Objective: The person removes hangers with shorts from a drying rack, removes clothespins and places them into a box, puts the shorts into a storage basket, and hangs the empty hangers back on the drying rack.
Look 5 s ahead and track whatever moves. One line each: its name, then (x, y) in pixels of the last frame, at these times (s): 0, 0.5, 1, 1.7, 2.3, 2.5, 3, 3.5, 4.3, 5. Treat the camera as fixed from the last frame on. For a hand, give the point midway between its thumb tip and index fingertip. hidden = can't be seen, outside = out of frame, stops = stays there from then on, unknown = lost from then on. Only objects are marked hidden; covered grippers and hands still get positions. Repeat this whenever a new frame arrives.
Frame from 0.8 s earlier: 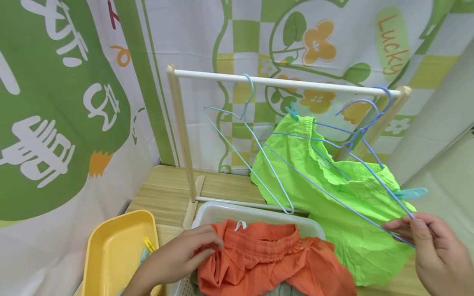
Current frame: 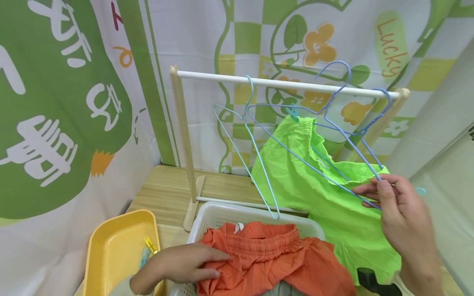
blue wire hanger: (318, 136) (300, 130) (289, 139) (283, 143) stops
orange shorts: (267, 261) (268, 261) (268, 261) (268, 261) (267, 261) (267, 260) (261, 259) (260, 258) (262, 258) (258, 257)
right hand: (374, 182) (356, 171) (346, 175) (332, 205) (320, 255) (317, 256) (296, 257) (289, 256) (327, 271) (300, 257)

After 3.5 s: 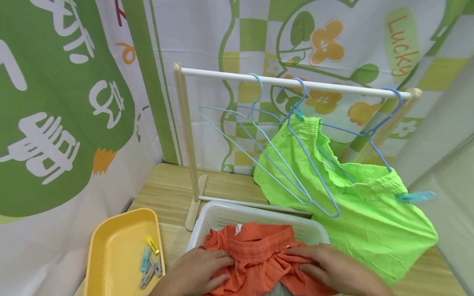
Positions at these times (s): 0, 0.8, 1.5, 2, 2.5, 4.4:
orange shorts: (262, 259) (264, 259) (260, 259) (257, 257) (255, 258) (256, 251)
left hand: (236, 270) (236, 269) (237, 268) (237, 268) (235, 282) (208, 228)
right hand: (292, 258) (331, 274) (304, 259) (293, 260) (292, 262) (454, 209)

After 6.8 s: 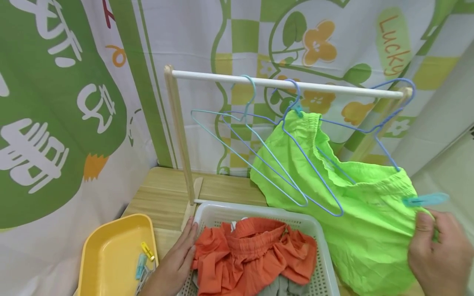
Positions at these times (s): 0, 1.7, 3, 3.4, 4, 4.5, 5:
neon green shorts: (347, 206) (359, 240) hidden hidden (278, 252) stops
darker blue wire hanger: (368, 143) (355, 186) hidden hidden (285, 211) (285, 208) (285, 214)
teal clothespin: (298, 109) (277, 168) hidden hidden (171, 209) (185, 206) (191, 211)
teal clothespin: (426, 200) (433, 236) hidden hidden (378, 230) (363, 227) (358, 233)
right hand: (421, 212) (435, 247) unknown

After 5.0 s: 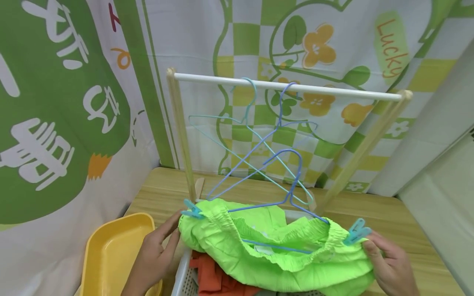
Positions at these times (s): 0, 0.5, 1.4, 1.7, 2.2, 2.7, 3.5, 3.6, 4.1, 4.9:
darker blue wire hanger: (284, 214) (282, 218) (281, 223) (281, 223) (281, 223) (280, 223) (279, 223) stops
teal clothespin: (192, 210) (191, 217) (192, 223) (192, 224) (191, 225) (171, 219) (141, 237) (140, 239) (142, 254) (146, 261)
teal clothespin: (357, 233) (354, 235) (352, 239) (352, 239) (352, 239) (352, 239) stops
left hand: (187, 218) (190, 212) (194, 219) (195, 220) (191, 220) (170, 216) (153, 237) (153, 241) (156, 249) (172, 236)
right hand: (361, 238) (359, 241) (358, 244) (357, 244) (357, 244) (357, 244) (356, 244) stops

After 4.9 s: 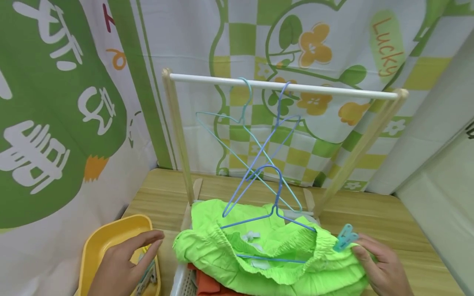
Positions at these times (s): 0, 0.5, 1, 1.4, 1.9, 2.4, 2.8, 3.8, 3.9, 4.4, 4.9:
neon green shorts: (270, 253) (272, 254) (267, 240) (251, 235) (251, 235) (251, 234) (250, 234) (246, 233) (246, 232) (284, 257) (269, 253)
darker blue wire hanger: (273, 224) (269, 227) (263, 224) (262, 218) (262, 218) (262, 220) (262, 219) (262, 217) (262, 217) (264, 208) (264, 228)
teal clothespin: (345, 238) (343, 239) (338, 238) (339, 245) (338, 238) (338, 239) (337, 238) (327, 242) (322, 243) (272, 233) (196, 213)
left hand: (169, 237) (255, 262) (331, 271) (350, 244) (340, 241) (345, 245) (347, 244) (337, 245) (332, 246) (282, 235) (208, 215)
right hand: (349, 243) (348, 246) (345, 248) (343, 245) stops

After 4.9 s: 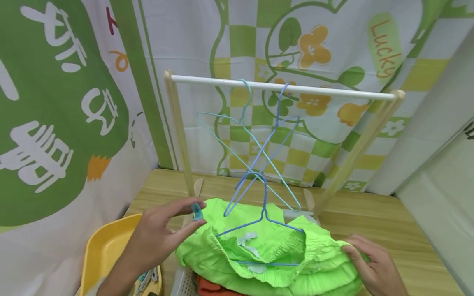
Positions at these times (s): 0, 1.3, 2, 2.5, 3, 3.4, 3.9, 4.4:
neon green shorts: (269, 252) (268, 253) (268, 253) (271, 253) (275, 251) (277, 252) stops
darker blue wire hanger: (264, 228) (263, 228) (265, 229) (270, 228) (278, 226) (282, 225) (280, 230) (276, 229)
teal clothespin: (197, 211) (134, 251) hidden hidden hidden hidden (141, 256) (141, 256)
left hand: (208, 213) (147, 247) (171, 237) (203, 240) (202, 243) (203, 238) (210, 248) (214, 247)
right hand: (341, 244) (341, 243) (341, 244) (349, 244) (357, 246) (363, 248) (366, 249) (362, 249)

